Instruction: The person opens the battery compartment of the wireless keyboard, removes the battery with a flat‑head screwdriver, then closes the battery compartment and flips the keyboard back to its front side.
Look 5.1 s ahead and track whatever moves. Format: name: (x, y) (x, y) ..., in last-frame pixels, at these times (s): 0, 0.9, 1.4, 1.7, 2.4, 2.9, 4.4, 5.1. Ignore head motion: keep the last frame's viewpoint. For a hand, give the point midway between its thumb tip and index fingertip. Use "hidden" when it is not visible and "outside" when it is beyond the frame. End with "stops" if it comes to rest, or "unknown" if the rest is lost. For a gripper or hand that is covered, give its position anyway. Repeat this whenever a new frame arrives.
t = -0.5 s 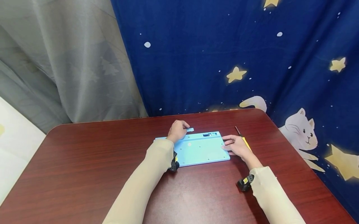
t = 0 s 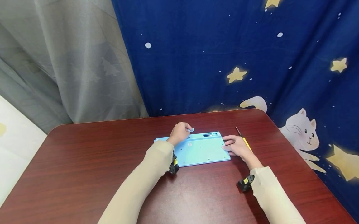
right hand: (220, 143) (220, 143) (220, 143) (223, 138) (239, 131) (243, 137) (241, 144) (236, 140)

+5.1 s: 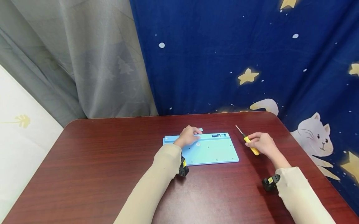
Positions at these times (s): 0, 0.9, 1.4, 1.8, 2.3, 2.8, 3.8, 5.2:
yellow-handled screwdriver: (247, 141) (239, 137) (238, 138) (238, 138) (238, 134) (235, 129) (226, 125) (238, 132)
right hand: (245, 142) (238, 139) (238, 139) (238, 138) (238, 135) (235, 129) (225, 121) (237, 133)

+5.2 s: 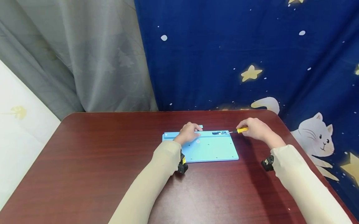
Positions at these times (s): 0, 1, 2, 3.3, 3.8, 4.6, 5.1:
yellow-handled screwdriver: (240, 131) (243, 135) (256, 139) (259, 141) (258, 140) (263, 140) (263, 140)
left hand: (198, 133) (210, 133) (216, 134) stops
right hand: (238, 131) (240, 140) (249, 144) (252, 146) (253, 144) (230, 141) (227, 142)

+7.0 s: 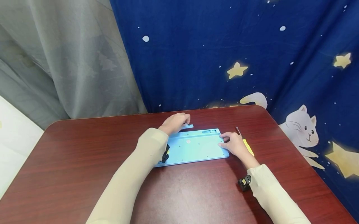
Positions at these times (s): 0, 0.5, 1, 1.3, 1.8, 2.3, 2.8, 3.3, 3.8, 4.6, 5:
left hand: (184, 125) (174, 127) (172, 129) (172, 129) (172, 128) (174, 128) (178, 132) stops
right hand: (217, 141) (217, 141) (217, 141) (218, 141) (217, 141) (217, 141) (217, 141) (217, 141) (217, 140) (201, 123) (191, 121)

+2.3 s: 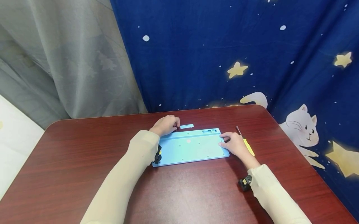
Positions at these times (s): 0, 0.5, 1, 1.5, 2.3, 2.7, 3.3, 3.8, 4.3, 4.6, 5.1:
left hand: (174, 128) (178, 132) stops
right hand: (217, 141) (217, 141) (218, 140) (217, 140) (201, 123) (191, 120) (186, 123) (183, 126) (183, 127) (184, 127) (186, 126)

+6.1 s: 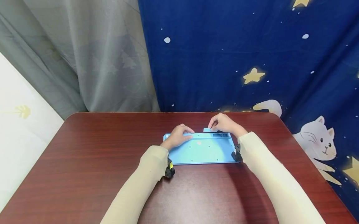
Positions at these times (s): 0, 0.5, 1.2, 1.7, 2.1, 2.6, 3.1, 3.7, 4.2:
light blue battery cover: (210, 130) (217, 134) (221, 135) stops
right hand: (208, 129) (214, 132) (218, 133) stops

